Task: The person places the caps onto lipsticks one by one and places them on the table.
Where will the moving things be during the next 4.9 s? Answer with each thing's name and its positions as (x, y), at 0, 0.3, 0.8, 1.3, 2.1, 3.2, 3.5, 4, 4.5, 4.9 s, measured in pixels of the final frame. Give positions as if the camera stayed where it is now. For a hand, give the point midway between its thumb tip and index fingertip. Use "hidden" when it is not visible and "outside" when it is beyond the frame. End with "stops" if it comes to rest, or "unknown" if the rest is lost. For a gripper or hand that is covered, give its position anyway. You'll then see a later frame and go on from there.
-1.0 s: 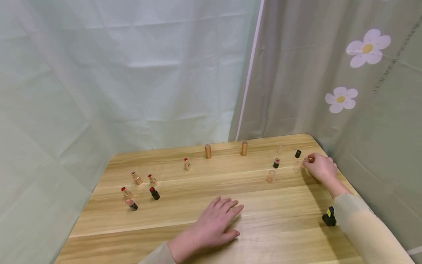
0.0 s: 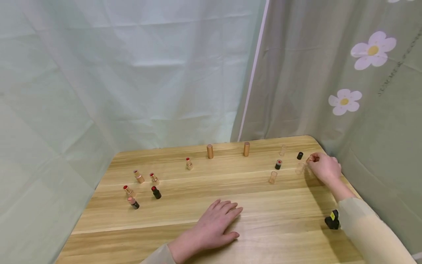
rose-gold lipstick cap: (308, 162) (304, 154) (272, 155) (249, 173) (246, 178) (244, 181) stops
rose-gold lipstick: (139, 177) (139, 177) (139, 177) (139, 177) (139, 177) (139, 176) (143, 168) (185, 174) (205, 193) (207, 196)
left hand: (234, 222) (232, 219) (226, 214) (212, 202) (135, 161) (131, 180) (134, 172) (178, 177) (198, 196) (200, 199)
right hand: (303, 160) (296, 153) (267, 156) (243, 174) (239, 180) (237, 182) stops

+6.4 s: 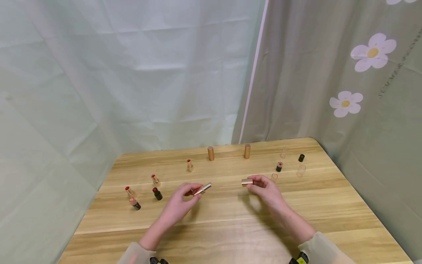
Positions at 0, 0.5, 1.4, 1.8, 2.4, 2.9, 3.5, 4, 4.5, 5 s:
rose-gold lipstick cap: (247, 182) (243, 182) (232, 186) (230, 187) (226, 185) (230, 179) (231, 174) (229, 154) (229, 150) (228, 150)
rose-gold lipstick: (202, 189) (208, 190) (218, 190) (218, 191) (220, 192) (227, 186) (230, 179) (229, 160) (229, 155) (228, 156)
left hand: (195, 192) (200, 193) (210, 192) (211, 192) (212, 194) (209, 197) (208, 214) (208, 215) (206, 216) (202, 211)
right hand: (240, 183) (236, 183) (224, 187) (223, 188) (220, 185) (220, 187) (224, 179) (223, 162) (223, 156) (224, 162)

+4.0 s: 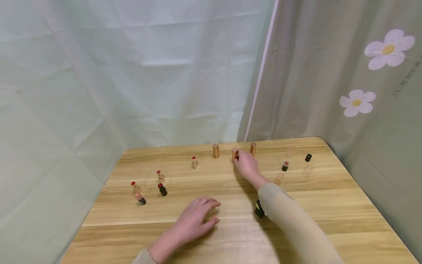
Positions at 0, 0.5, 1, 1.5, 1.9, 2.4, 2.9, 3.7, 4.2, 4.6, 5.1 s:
clear lipstick cap: (308, 170) (308, 170) (308, 170) (308, 170) (308, 170) (308, 170) (308, 170) (310, 167) (290, 164) (267, 171) (255, 174)
left hand: (213, 213) (210, 213) (207, 209) (209, 203) (227, 199) (246, 205) (254, 210) (246, 208) (232, 200) (219, 192) (213, 191)
right hand: (228, 160) (228, 154) (229, 160) (246, 172) (295, 161) (305, 167) (301, 168) (302, 165) (285, 162) (259, 170) (248, 175)

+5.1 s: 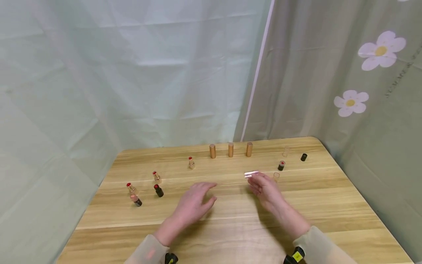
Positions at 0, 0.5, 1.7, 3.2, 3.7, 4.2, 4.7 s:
red lipstick in gold tube: (131, 188) hidden (132, 189) (146, 169) (188, 174) (206, 179) (219, 178)
left hand: (209, 191) (155, 165) (124, 192) (140, 173) (179, 177) (197, 182) (210, 180)
right hand: (245, 175) (245, 173) (244, 176) (244, 170) (245, 168) (243, 170) (235, 173)

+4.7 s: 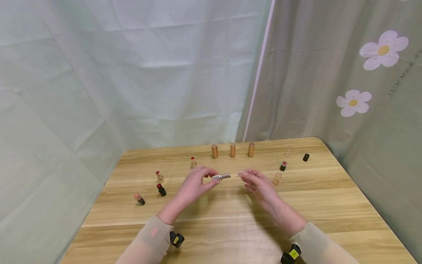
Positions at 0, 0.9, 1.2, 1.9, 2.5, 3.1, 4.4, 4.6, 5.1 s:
clear lipstick cap: (244, 173) (236, 176) (235, 177) (235, 177) (235, 177) (236, 171) (255, 154) stops
red lipstick in gold tube: (221, 177) (226, 179) (226, 179) (226, 180) (226, 181) (229, 176) (254, 160) stops
left hand: (211, 180) (218, 181) (219, 181) (219, 183) (219, 183) (221, 181) (227, 205) (227, 205) unknown
right hand: (236, 173) (229, 177) (229, 178) (227, 179) (226, 180) (229, 173) (247, 157) (247, 155) (263, 148)

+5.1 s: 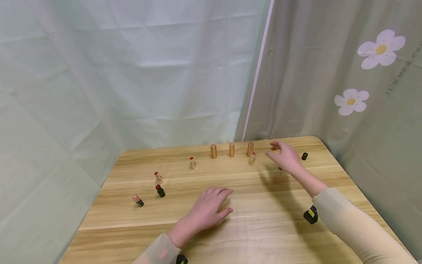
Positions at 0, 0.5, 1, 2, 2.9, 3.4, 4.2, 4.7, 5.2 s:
clear lipstick cap: (277, 178) (277, 178) (276, 177) (277, 177) (275, 176) (270, 174) stops
right hand: (262, 148) (279, 168) (272, 177) (271, 178) (268, 176) (264, 175) (259, 175) stops

